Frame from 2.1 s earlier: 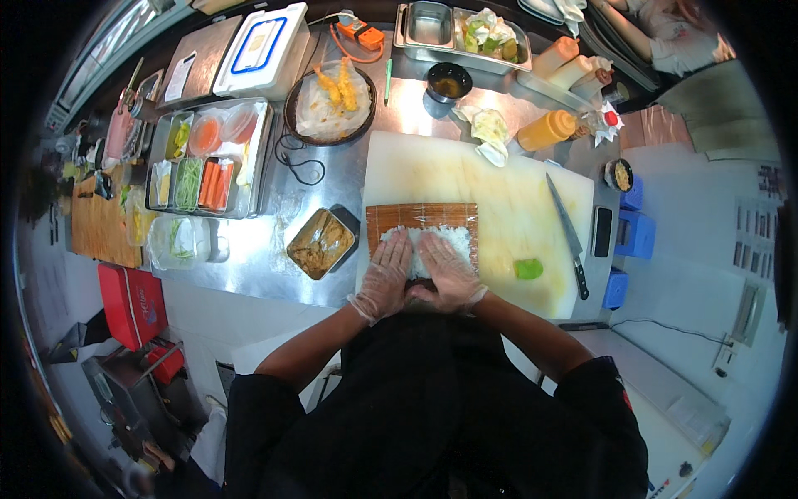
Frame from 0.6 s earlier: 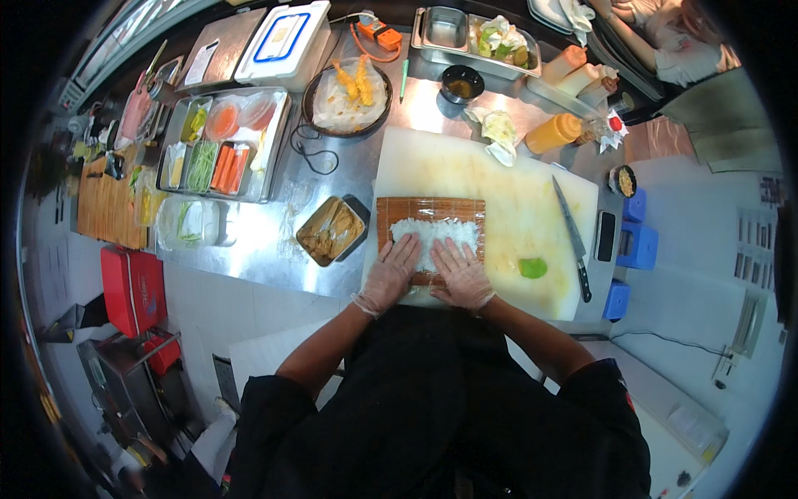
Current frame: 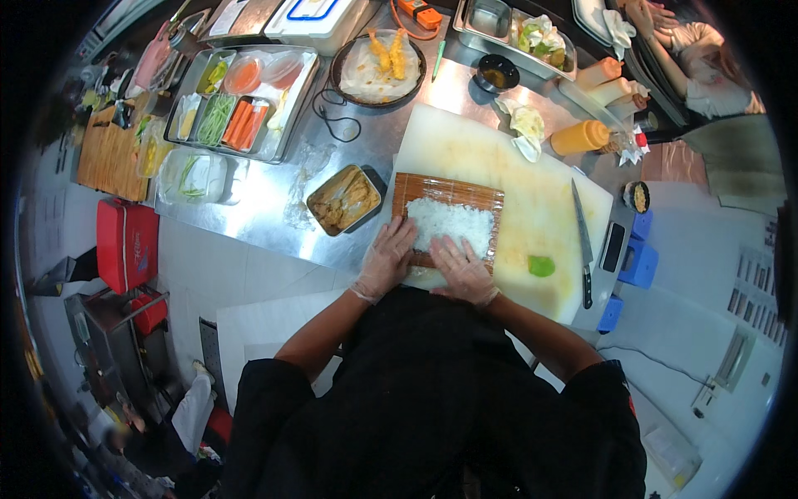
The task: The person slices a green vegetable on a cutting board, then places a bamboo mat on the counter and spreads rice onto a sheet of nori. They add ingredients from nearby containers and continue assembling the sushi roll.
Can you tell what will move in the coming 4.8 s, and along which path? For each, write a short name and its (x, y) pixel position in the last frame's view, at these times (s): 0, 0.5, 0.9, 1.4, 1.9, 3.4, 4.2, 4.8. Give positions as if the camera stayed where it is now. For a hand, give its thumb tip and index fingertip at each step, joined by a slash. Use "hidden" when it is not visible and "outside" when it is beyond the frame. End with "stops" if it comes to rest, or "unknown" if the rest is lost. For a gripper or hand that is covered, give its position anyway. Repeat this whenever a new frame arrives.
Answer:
left hand: (411, 256)/(415, 228) (412, 271)/(409, 233) (417, 264)/(405, 220) (407, 275)/(398, 234) (418, 270)/(418, 237) (440, 237)/(440, 222) (402, 250)/(387, 220) (387, 260)/(361, 250)
right hand: (431, 292)/(432, 248) (423, 273)/(421, 229) (421, 270)/(415, 227) (415, 284)/(411, 241) (448, 267)/(457, 227) (481, 227)/(473, 223) (619, 145)/(614, 140) (614, 82)/(632, 80)

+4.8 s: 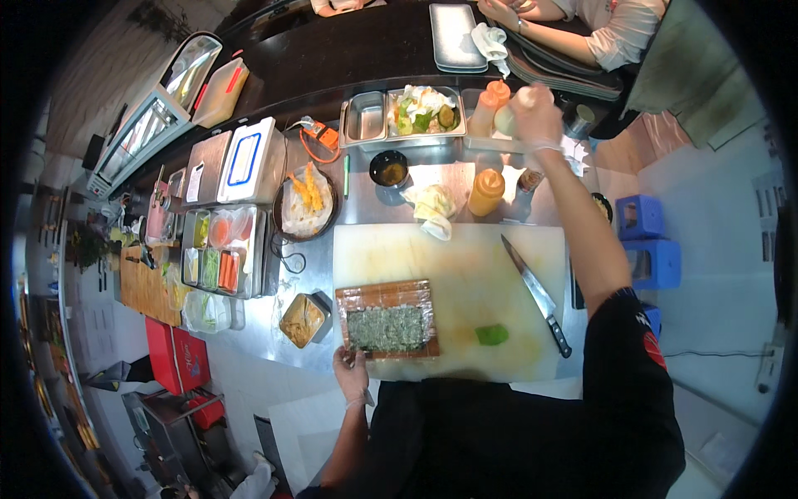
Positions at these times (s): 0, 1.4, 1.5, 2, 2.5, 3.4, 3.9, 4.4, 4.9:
white mayonnaise squeeze bottle: (507, 117) (431, 353) (434, 352) (440, 351) (498, 360) hidden hidden hidden hidden
left hand: (362, 351)/(343, 346) (378, 341)/(373, 322) (378, 341)/(373, 322) (377, 341)/(372, 323) (376, 341)/(370, 324) (363, 405)/(344, 400) outside outside outside
right hand: (513, 102)/(533, 85) (398, 332)/(400, 333) (403, 332)/(401, 334) (415, 331)/(408, 331) (469, 337)/(473, 335) (503, 80)/(508, 71) (405, 91)/(399, 78) (312, 311)/(295, 295) (335, 345)/(322, 328)

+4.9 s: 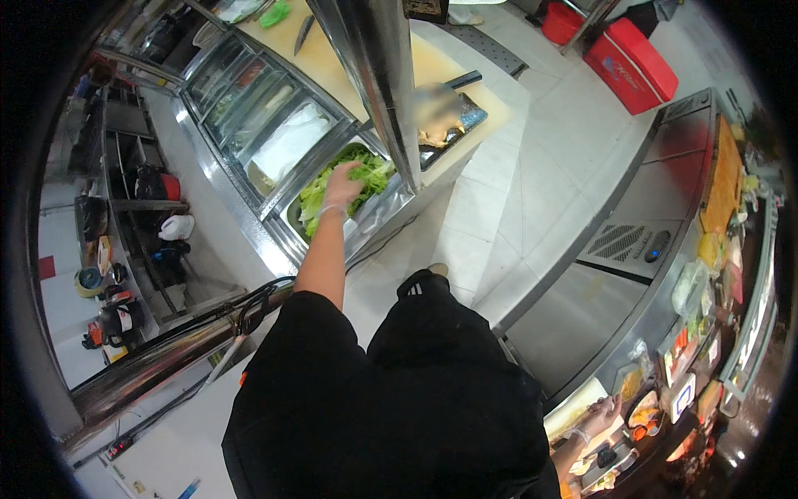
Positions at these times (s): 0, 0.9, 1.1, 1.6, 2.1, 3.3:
green lettuce leaf: hidden hidden hidden (337, 181) (325, 173) (373, 205)
left hand: (360, 183)/(361, 169) (300, 187)/(296, 182) (325, 175)/(325, 159) (324, 174)/(322, 173) (314, 155)/(312, 151) (371, 203)/(368, 193)
right hand: (610, 399)/(620, 395) (604, 396)/(607, 391) (599, 396)/(602, 390) (589, 402)/(591, 398) (594, 398)/(596, 393) (580, 345)/(582, 335)

